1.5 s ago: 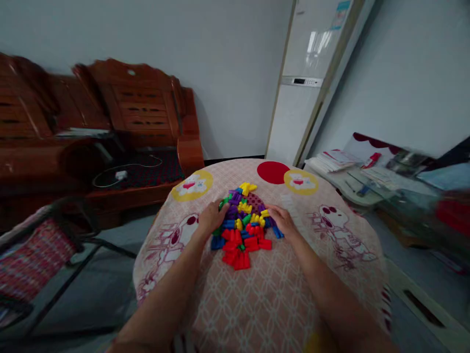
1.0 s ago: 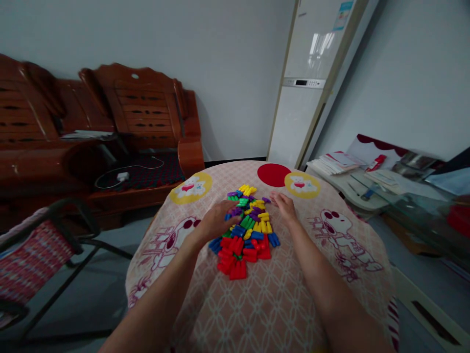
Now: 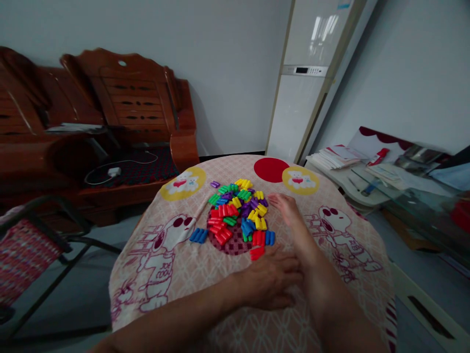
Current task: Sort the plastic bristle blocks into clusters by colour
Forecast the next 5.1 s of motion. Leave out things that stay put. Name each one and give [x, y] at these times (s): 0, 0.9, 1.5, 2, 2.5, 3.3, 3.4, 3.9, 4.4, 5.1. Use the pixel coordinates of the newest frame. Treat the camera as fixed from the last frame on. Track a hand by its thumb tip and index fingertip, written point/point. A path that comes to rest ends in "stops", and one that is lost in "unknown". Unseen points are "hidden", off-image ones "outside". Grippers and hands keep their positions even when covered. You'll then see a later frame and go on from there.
yellow bristle block: [261, 210] [260, 204] [280, 200] [283, 199] [296, 199] stops
yellow bristle block: hidden hidden hidden hidden hidden [254, 201] [255, 201] [307, 196] [308, 195] [302, 200]
yellow bristle block: hidden hidden hidden hidden hidden [259, 212] [259, 212] [259, 212] [259, 212] [262, 201]
left hand: [294, 302]/[302, 281] [250, 201]/[257, 198] [235, 188]/[238, 186] [228, 188]/[231, 183] [248, 211]/[256, 208] [254, 205]/[259, 191] [256, 205]/[260, 191] [258, 208]/[264, 203] [258, 207]/[265, 204] [260, 200]/[262, 195]
right hand: [275, 193]/[270, 196] [258, 208]/[255, 201] [284, 199]/[280, 193] [282, 203]/[279, 193] [296, 200]/[294, 193] [254, 205]/[253, 201] [257, 204]/[256, 202] [310, 196]/[309, 194] [305, 191]/[301, 192] [267, 200]/[265, 198]

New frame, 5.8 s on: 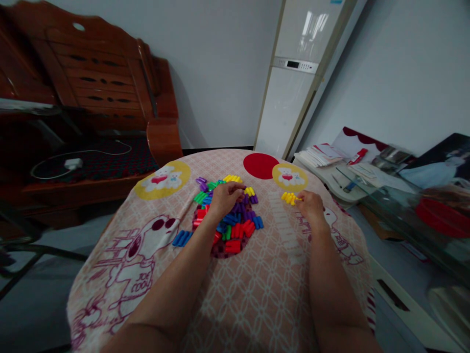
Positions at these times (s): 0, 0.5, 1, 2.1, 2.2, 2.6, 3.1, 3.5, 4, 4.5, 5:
yellow bristle block: hidden hidden [249, 192] [248, 190] [249, 190] [256, 194] [261, 199] [291, 202] [285, 200] [263, 194] [264, 189]
left hand: [242, 191]/[245, 189] [225, 177]/[224, 170] [246, 198]/[251, 191] [250, 194]/[252, 190] [250, 193]/[254, 189] [252, 197]/[258, 191] [257, 203]/[257, 197] [252, 195]/[254, 192] [248, 191]/[251, 186] [263, 198]/[260, 196] [266, 198]/[257, 192]
right hand: [297, 201]/[296, 199] [274, 197]/[273, 202] [271, 201]/[268, 205] [248, 204]/[248, 193] [251, 200]/[250, 191] [258, 198]/[259, 190] [268, 200]/[268, 195] [300, 204]/[294, 202] [289, 202]/[287, 200] [266, 198]/[263, 194] [266, 198]/[266, 192]

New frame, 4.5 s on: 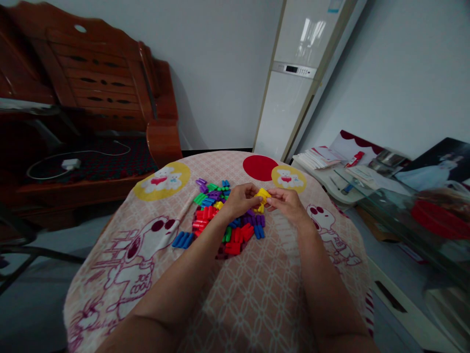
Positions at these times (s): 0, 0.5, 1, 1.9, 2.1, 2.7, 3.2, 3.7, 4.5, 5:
yellow bristle block: [263, 195] [264, 190] [294, 203] [291, 205] [291, 205] hidden hidden hidden hidden hidden
yellow bristle block: [259, 208] [259, 208] [259, 208] [258, 206] [260, 203] [279, 206] [282, 203] [285, 200] [282, 194] [281, 202]
yellow bristle block: hidden hidden [246, 204] [248, 202] [249, 202] [249, 198] [249, 198] [249, 198] [248, 193] [249, 192]
left hand: [263, 199]/[260, 198] [265, 199]/[257, 193] [253, 191]/[251, 186] [245, 204]/[250, 198] [245, 204]/[250, 198] [245, 202]/[251, 195] [245, 202]/[250, 194] [246, 202]/[251, 194] [251, 198]/[254, 193] [247, 195]/[250, 191]
right hand: [266, 199]/[263, 195] [266, 199]/[265, 194] [302, 203]/[297, 200] [258, 211]/[257, 204] [262, 207]/[258, 197] [281, 208]/[273, 197] [287, 203]/[282, 198] [288, 202]/[286, 199] [284, 196]/[283, 188] [284, 202]/[280, 202]

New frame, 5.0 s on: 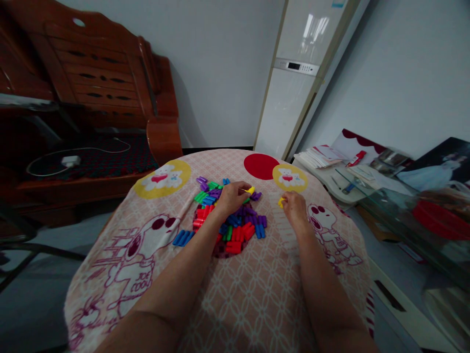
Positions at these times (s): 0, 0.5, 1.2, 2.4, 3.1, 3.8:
yellow bristle block: [250, 190] [251, 193] [262, 197] [297, 206] [294, 207] hidden
yellow bristle block: hidden hidden hidden [237, 201] [239, 197] [272, 189]
left hand: [249, 194]/[252, 189] [250, 197]/[255, 187] [259, 195]/[263, 193] [248, 179]/[248, 176] [239, 197]/[239, 198] [258, 197]/[257, 194]
right hand: [285, 201]/[281, 201] [272, 198]/[269, 201] [260, 201]/[259, 195] [304, 200]/[300, 202] [301, 191]/[298, 196] [275, 193]/[275, 192]

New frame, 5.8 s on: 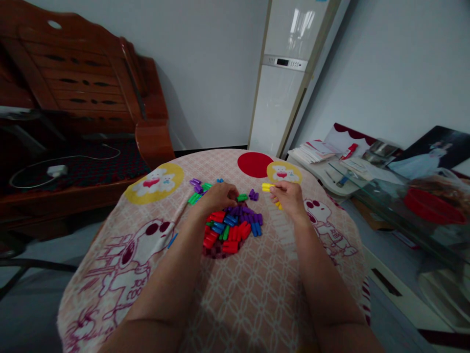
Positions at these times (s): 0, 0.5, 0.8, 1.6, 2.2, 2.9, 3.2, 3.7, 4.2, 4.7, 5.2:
yellow bristle block: [267, 187] [296, 195] [293, 196] [293, 196] hidden hidden hidden hidden hidden hidden hidden
yellow bristle block: hidden hidden [218, 204] [224, 198] [257, 189] [299, 184] [297, 185] [290, 188] [287, 192] stops
yellow bristle block: hidden hidden hidden hidden hidden hidden [213, 206] [213, 206] [219, 201] [225, 196] [231, 192]
left hand: [234, 205]/[238, 200] [221, 210]/[227, 207] [217, 197]/[224, 196] [222, 197]/[219, 199] [256, 193]/[250, 191] [236, 180]/[233, 179] [234, 178]/[232, 178] [231, 177]/[229, 177] [214, 190]/[216, 191] [214, 206]/[206, 205] [231, 195]/[235, 187]
right hand: [271, 189]/[269, 188] [300, 195]/[300, 191] [299, 194]/[299, 193] [304, 181]/[300, 180] [254, 195]/[254, 195] [299, 186]/[303, 184] [298, 188]/[298, 184] [296, 186]/[290, 183] [295, 182]/[289, 176] [290, 182]/[283, 176] [298, 180]/[293, 178]

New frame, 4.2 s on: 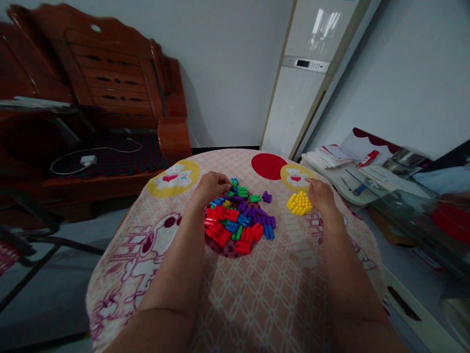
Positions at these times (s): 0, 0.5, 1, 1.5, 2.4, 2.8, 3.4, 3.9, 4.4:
yellow bristle block: [235, 200] [241, 196] [247, 192] [270, 203] [273, 197] [286, 193] [292, 190] [288, 188] [289, 193]
left hand: [230, 188]/[231, 189] [228, 204]/[221, 202] [246, 194]/[250, 187] [269, 202]/[272, 192] [274, 207]/[274, 198] [273, 200]/[273, 190] [261, 189]/[261, 183] [257, 184]/[256, 178] [256, 183]/[255, 178]
right hand: [311, 186]/[304, 180] [307, 186]/[300, 180] [316, 185]/[310, 182] [272, 203]/[270, 201] [279, 196]/[275, 196] [293, 192]/[291, 192] [297, 186]/[294, 188] [295, 184]/[285, 182] [288, 189]/[283, 189]

